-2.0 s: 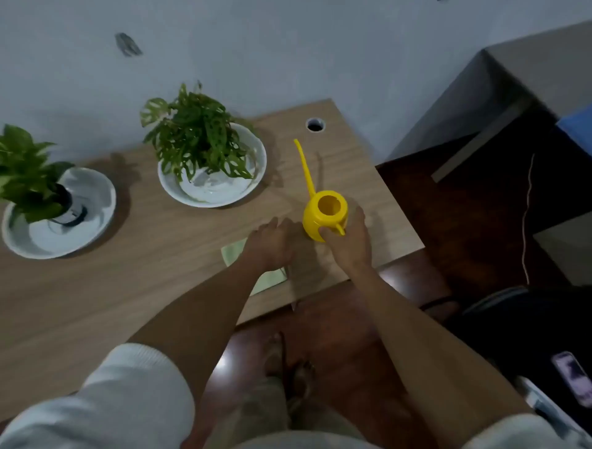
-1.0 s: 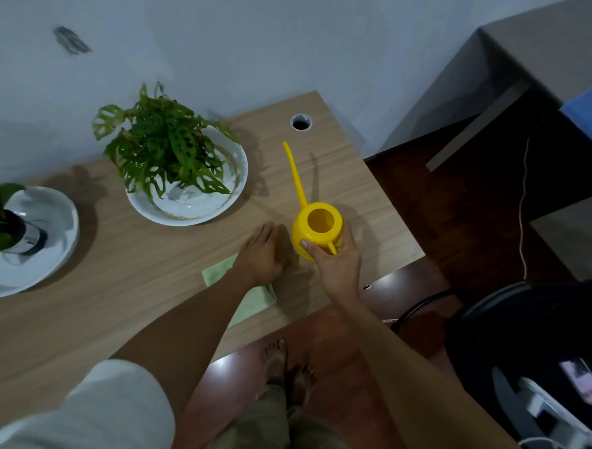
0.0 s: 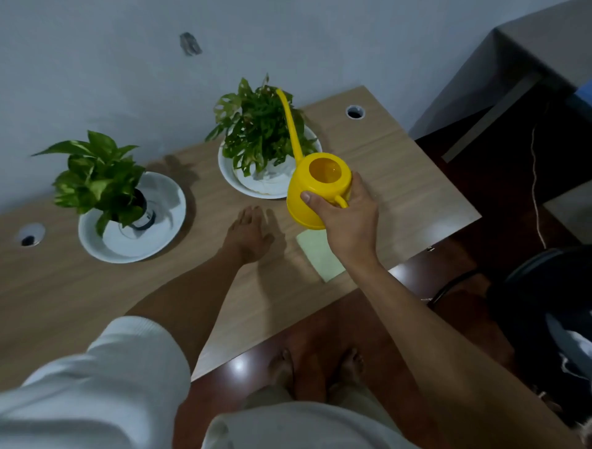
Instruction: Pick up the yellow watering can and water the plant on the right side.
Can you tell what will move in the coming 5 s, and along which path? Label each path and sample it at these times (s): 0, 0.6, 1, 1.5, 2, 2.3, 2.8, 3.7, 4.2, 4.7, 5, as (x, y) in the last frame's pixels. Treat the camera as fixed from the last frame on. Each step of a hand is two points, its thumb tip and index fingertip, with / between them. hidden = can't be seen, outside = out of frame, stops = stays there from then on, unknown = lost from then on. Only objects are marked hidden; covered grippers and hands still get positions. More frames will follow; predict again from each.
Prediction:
yellow watering can: (319, 187) (287, 186) (292, 177) (290, 168) (292, 175) (303, 181) (309, 180) (304, 182) (313, 167) (299, 157) (298, 164)
left hand: (273, 233)/(254, 207) (261, 246)/(247, 222) stops
right hand: (306, 193)/(331, 171) (270, 180)/(302, 168) (276, 167)/(306, 162) (274, 153)/(305, 157) (275, 159)/(306, 163) (287, 164)/(316, 166) (293, 163)/(321, 166) (287, 167)/(313, 167) (296, 149)/(325, 152) (282, 139)/(309, 138) (280, 145)/(312, 149)

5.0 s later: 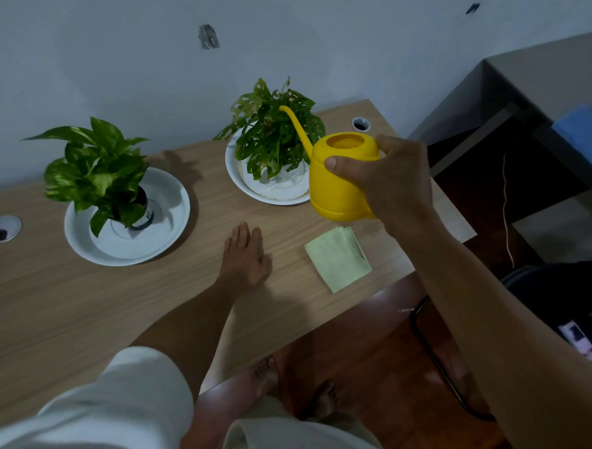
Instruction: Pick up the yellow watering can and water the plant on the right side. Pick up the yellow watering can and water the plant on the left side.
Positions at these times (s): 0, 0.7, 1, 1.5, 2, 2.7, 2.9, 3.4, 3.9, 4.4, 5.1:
yellow watering can: (342, 175) (366, 174) (358, 161) (349, 170) (371, 168) (354, 162) (360, 172) (376, 165) (360, 164) (373, 178) (358, 178)
left hand: (270, 253)/(255, 227) (270, 254)/(256, 228) (270, 253)/(256, 227) (269, 253)/(255, 227) (269, 253)/(255, 227) (269, 253)/(255, 227) (269, 252)/(255, 226) (270, 253)/(255, 226) (270, 253)/(255, 227) (270, 253)/(255, 226) (245, 281)/(226, 250)
right hand: (329, 154)/(355, 160) (353, 154)/(378, 150) (343, 140)/(370, 130) (330, 146)/(368, 132) (357, 150)/(393, 124) (338, 138)/(375, 126) (344, 152)/(381, 123) (357, 149)/(386, 135) (339, 146)/(375, 133) (353, 166)/(384, 158) (346, 166)/(373, 151)

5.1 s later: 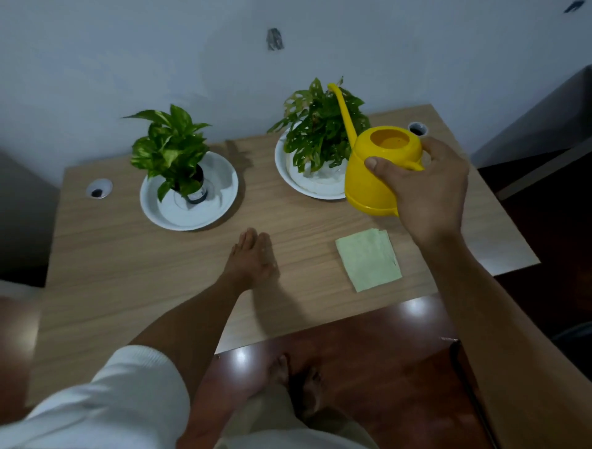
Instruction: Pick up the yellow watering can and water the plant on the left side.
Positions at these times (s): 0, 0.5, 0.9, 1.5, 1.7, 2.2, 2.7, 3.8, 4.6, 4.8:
yellow watering can: (382, 169) (275, 171) (197, 210) (176, 203) (175, 207) (187, 195) (169, 203) (199, 202) (167, 194) (174, 203)
left hand: (274, 263)/(261, 233) (228, 273)/(211, 244) (202, 284)/(185, 259) stops
right hand: (370, 155)/(401, 143) (258, 161)/(289, 146) (181, 201)/(195, 191) (137, 197)/(192, 180) (138, 201)/(191, 186) (154, 188)/(202, 173) (127, 199)/(185, 179) (162, 194)/(210, 174) (125, 191)/(192, 149) (132, 203)/(191, 164)

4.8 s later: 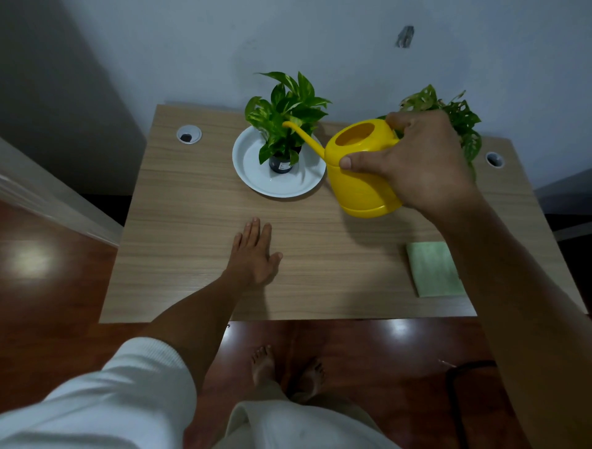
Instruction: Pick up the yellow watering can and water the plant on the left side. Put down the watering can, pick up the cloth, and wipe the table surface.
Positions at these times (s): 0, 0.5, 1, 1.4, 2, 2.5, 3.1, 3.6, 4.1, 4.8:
yellow watering can: (362, 168) (380, 170) (375, 142) (356, 149) (382, 156) (379, 177) (384, 174) (384, 188) (485, 223) (531, 255)
left hand: (279, 250)/(266, 222) (279, 250)/(266, 222) (279, 250)/(265, 222) (279, 250)/(266, 222) (279, 251)/(265, 222) (280, 251)/(265, 222) (281, 253)/(266, 223) (320, 253)/(304, 217) (410, 263)/(394, 227) (496, 281)/(468, 240)
right hand: (338, 156)/(381, 135) (356, 154)/(391, 142) (351, 124)/(401, 110) (332, 132)/(386, 111) (351, 140)/(400, 128) (358, 165)/(394, 148) (364, 160)/(403, 142) (396, 197)/(412, 177) (522, 246)/(540, 216) (562, 266)/(578, 251)

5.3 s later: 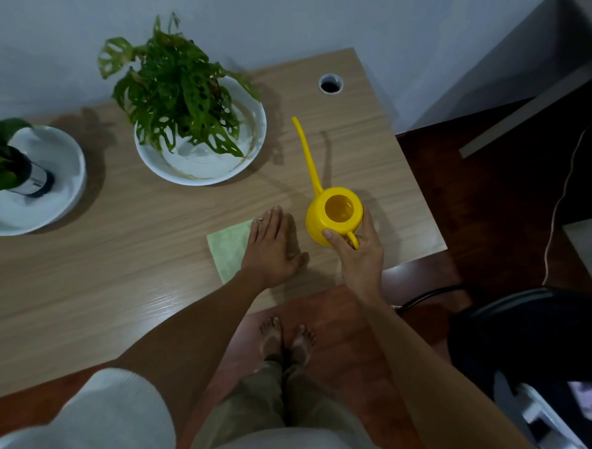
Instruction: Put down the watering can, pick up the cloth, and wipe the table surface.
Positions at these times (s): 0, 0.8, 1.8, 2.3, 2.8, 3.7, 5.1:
folded light green cloth: (231, 250) (231, 250) (197, 236) (208, 222) (217, 212) (293, 141) (124, 167)
left hand: (306, 253)/(285, 212) (232, 246)/(214, 220) (176, 239)/(172, 230) (152, 220)/(156, 220) (155, 233)/(139, 207) (176, 224)/(149, 196) (105, 245)/(89, 220)
right hand: (326, 229)/(349, 205) (269, 238)/(279, 212) (205, 235)/(207, 218) (221, 222)/(243, 209) (198, 227)/(211, 200) (269, 151)/(284, 132) (106, 183)/(112, 160)

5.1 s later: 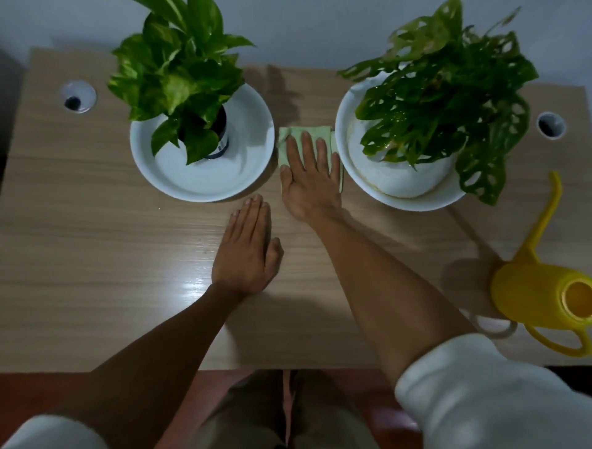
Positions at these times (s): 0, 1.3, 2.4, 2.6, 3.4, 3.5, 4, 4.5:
folded light green cloth: (309, 155) (308, 136) (290, 191) (269, 214) (115, 196) (109, 178) (104, 131) (182, 228)
left hand: (272, 239)/(261, 204) (271, 237)/(261, 203) (246, 243)/(228, 215) (201, 263)/(176, 231) (70, 234)/(49, 202) (68, 230)/(46, 199) (70, 228)/(48, 198) (63, 231)/(45, 199)
right hand: (289, 168)/(296, 141) (286, 148)/(292, 124) (270, 208)/(268, 182) (247, 233)/(248, 204) (90, 214)/(97, 183) (85, 194)/(92, 164) (81, 149)/(90, 121) (163, 246)/(167, 215)

